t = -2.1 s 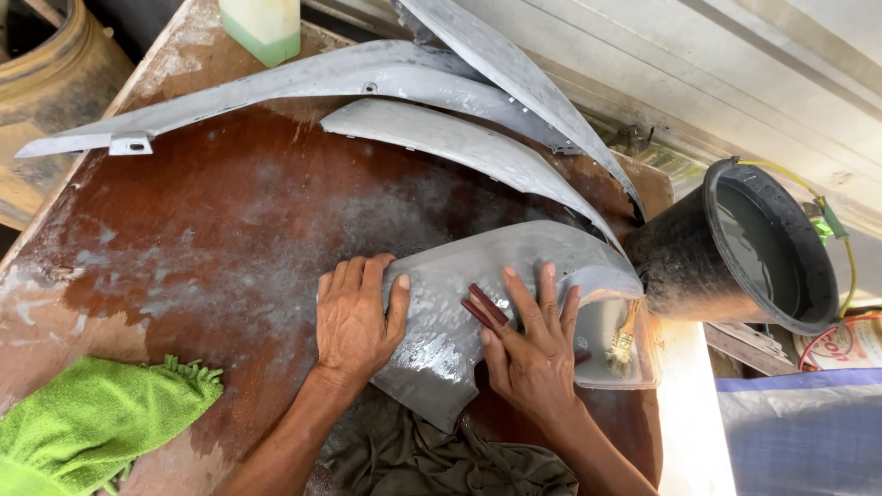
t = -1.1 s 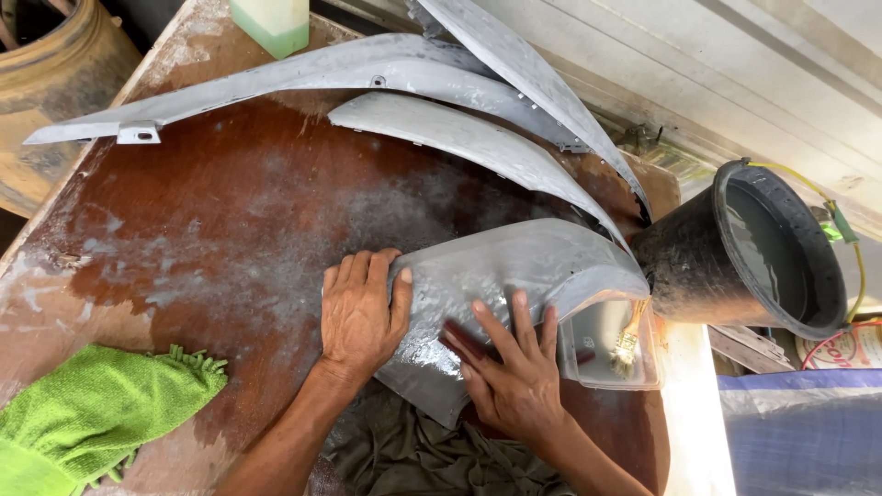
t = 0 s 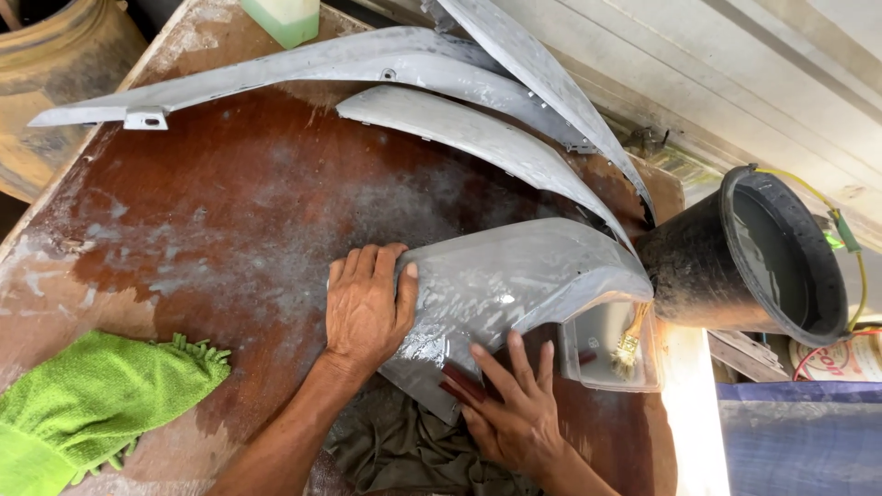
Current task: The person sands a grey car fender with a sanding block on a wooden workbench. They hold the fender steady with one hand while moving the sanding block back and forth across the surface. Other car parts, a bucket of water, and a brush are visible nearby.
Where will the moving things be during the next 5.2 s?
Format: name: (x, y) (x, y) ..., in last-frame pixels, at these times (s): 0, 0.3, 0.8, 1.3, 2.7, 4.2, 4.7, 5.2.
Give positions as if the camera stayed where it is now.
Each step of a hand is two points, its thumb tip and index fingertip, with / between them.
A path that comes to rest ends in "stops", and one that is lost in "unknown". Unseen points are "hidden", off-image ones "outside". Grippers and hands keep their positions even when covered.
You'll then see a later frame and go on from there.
dark red sanding block: (464, 384) (470, 354) (468, 354) (460, 349) (455, 327) (434, 268) (441, 263) (452, 277)
right hand: (467, 403)/(455, 377) (474, 375)/(465, 358) (469, 376)/(458, 349) (461, 370)/(455, 351) (457, 343)/(448, 317) (437, 298)/(429, 264) (444, 294)/(436, 260) (455, 307)/(448, 274)

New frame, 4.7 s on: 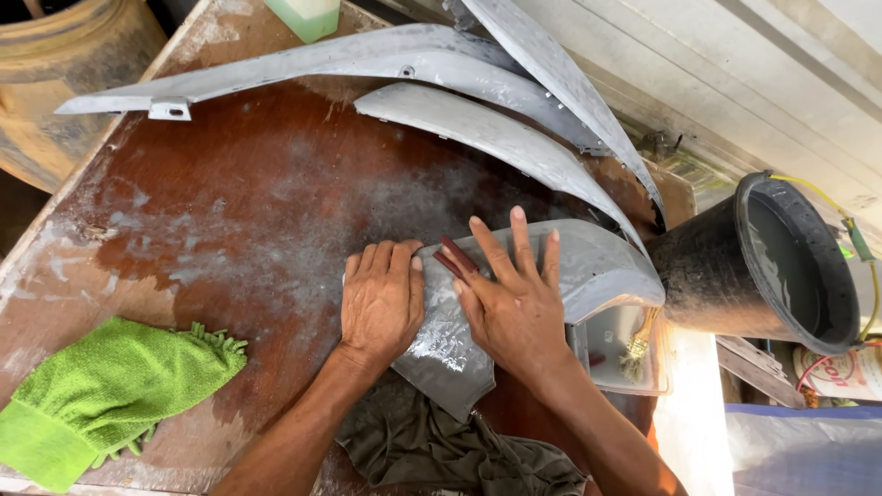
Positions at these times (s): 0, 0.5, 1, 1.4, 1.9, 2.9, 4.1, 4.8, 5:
dark red sanding block: (456, 259) (466, 274) (478, 306) (480, 307) (485, 326) (491, 365) (538, 314) stops
left hand: (416, 262)/(415, 247) (416, 261)/(414, 247) (415, 262)/(414, 247) (415, 262)/(414, 246) (414, 261)/(413, 246) (414, 261)/(413, 245) (419, 260)/(415, 242) (463, 312)/(459, 262) (481, 340)/(486, 287)
right hand: (459, 290)/(451, 257) (469, 303)/(463, 271) (477, 333)/(477, 305) (483, 332)/(478, 306) (486, 352)/(483, 323) (493, 380)/(487, 357) (532, 334)/(522, 307) (537, 335)/(532, 304) (537, 334)/(530, 306)

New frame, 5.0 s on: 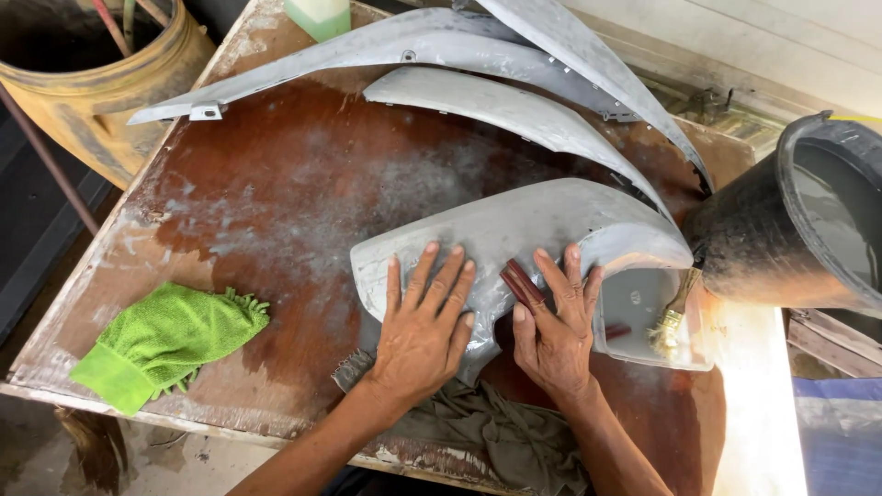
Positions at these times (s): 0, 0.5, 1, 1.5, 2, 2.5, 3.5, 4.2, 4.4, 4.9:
dark red sanding block: (522, 285) (524, 286) (549, 294) (639, 299) (637, 310) (451, 342) (449, 360) (449, 360) (454, 366) (457, 359)
left hand: (468, 312)/(470, 260) (479, 332)/(479, 277) (454, 312)/(438, 259) (637, 409)/(646, 346) (627, 401)/(623, 359) (375, 240)/(376, 227) (388, 221)/(382, 244) stops
right hand: (517, 304)/(513, 277) (519, 305)/(513, 285) (541, 311)/(534, 287) (637, 328)/(632, 309) (644, 329)/(636, 315) (457, 360)/(451, 349) (452, 374)/(474, 380) (450, 373)/(454, 365) (453, 379)/(472, 381) (454, 370)/(469, 369)

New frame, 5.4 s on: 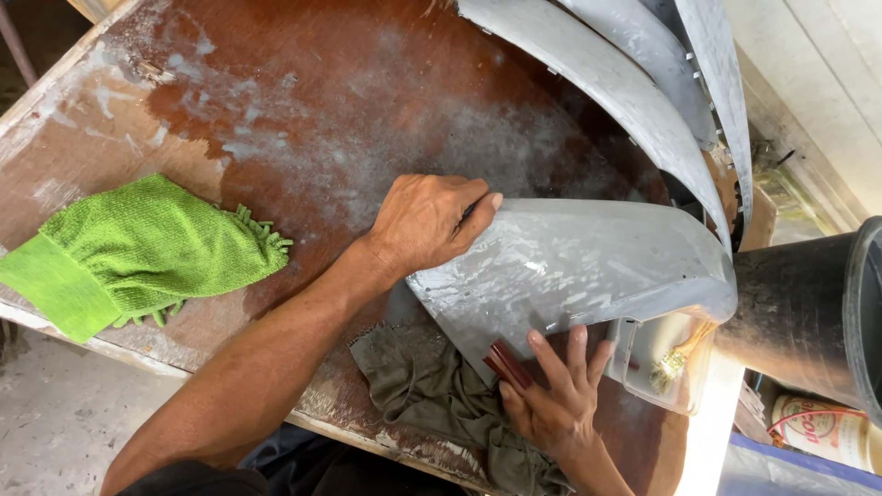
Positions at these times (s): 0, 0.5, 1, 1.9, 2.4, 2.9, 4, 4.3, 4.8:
dark red sanding block: (509, 368) (514, 360) (538, 324) (533, 329) (504, 333) (494, 346) (486, 343) (490, 354) (500, 359)
right hand: (505, 376)/(506, 365) (511, 370)/(511, 355) (532, 342)/(530, 328) (526, 348)/(525, 339) (501, 353)/(503, 345) (493, 365)/(505, 368) (485, 358)/(487, 341) (488, 371)/(501, 371) (501, 371)/(499, 361)

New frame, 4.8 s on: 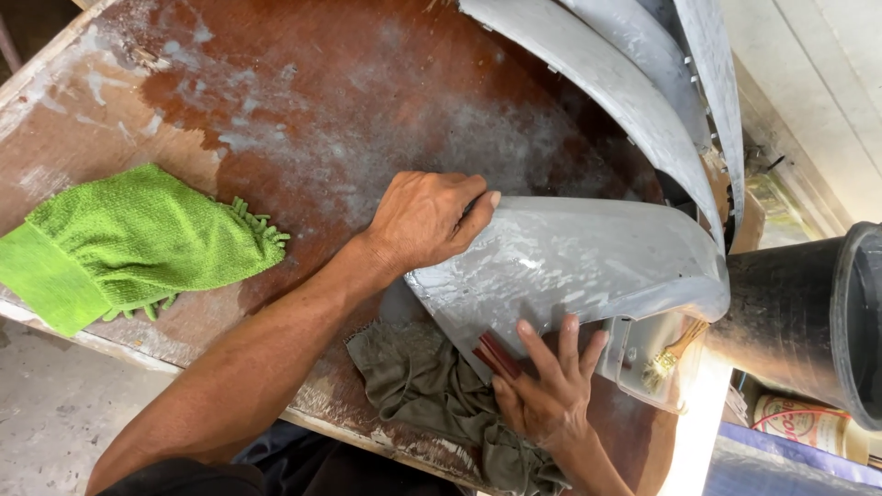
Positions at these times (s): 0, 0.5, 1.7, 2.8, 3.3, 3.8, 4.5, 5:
dark red sanding block: (498, 357) (510, 360) (528, 325) (505, 309) (492, 293) (489, 268) (480, 297) (484, 297)
right hand: (498, 369)/(497, 359) (511, 370)/(506, 356) (521, 343)/(517, 323) (506, 324)/(505, 305) (492, 314)/(493, 288) (489, 296)/(487, 264) (481, 316)/(481, 297) (488, 316)/(485, 292)

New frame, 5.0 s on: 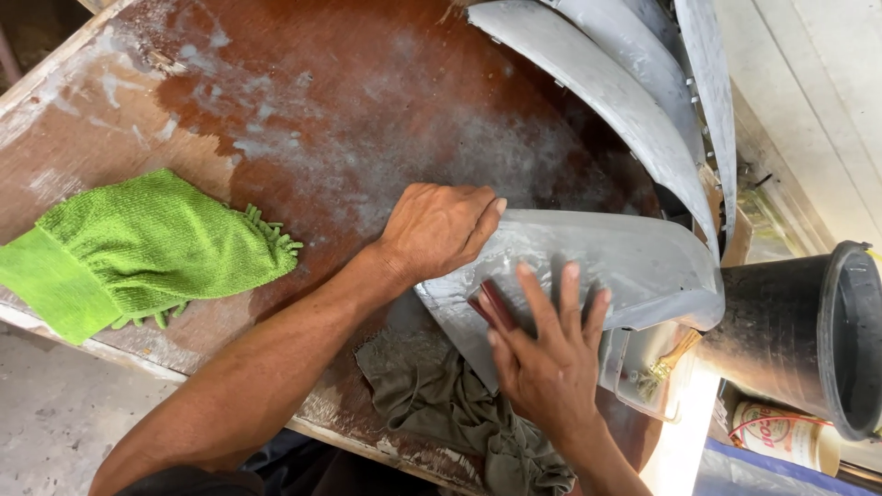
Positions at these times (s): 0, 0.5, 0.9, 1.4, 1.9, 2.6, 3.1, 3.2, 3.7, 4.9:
dark red sanding block: (493, 309) (485, 337) (489, 345) (532, 318) (520, 338) (515, 338) (513, 336) (508, 359) (526, 319) (523, 255)
right hand: (497, 327)/(494, 303) (490, 353)/(492, 339) (490, 363)/(503, 361) (529, 336)/(525, 321) (520, 352)/(514, 339) (513, 357)/(510, 334) (511, 357)/(505, 332) (507, 377)/(501, 354) (519, 337)/(515, 321) (520, 281)/(519, 245)

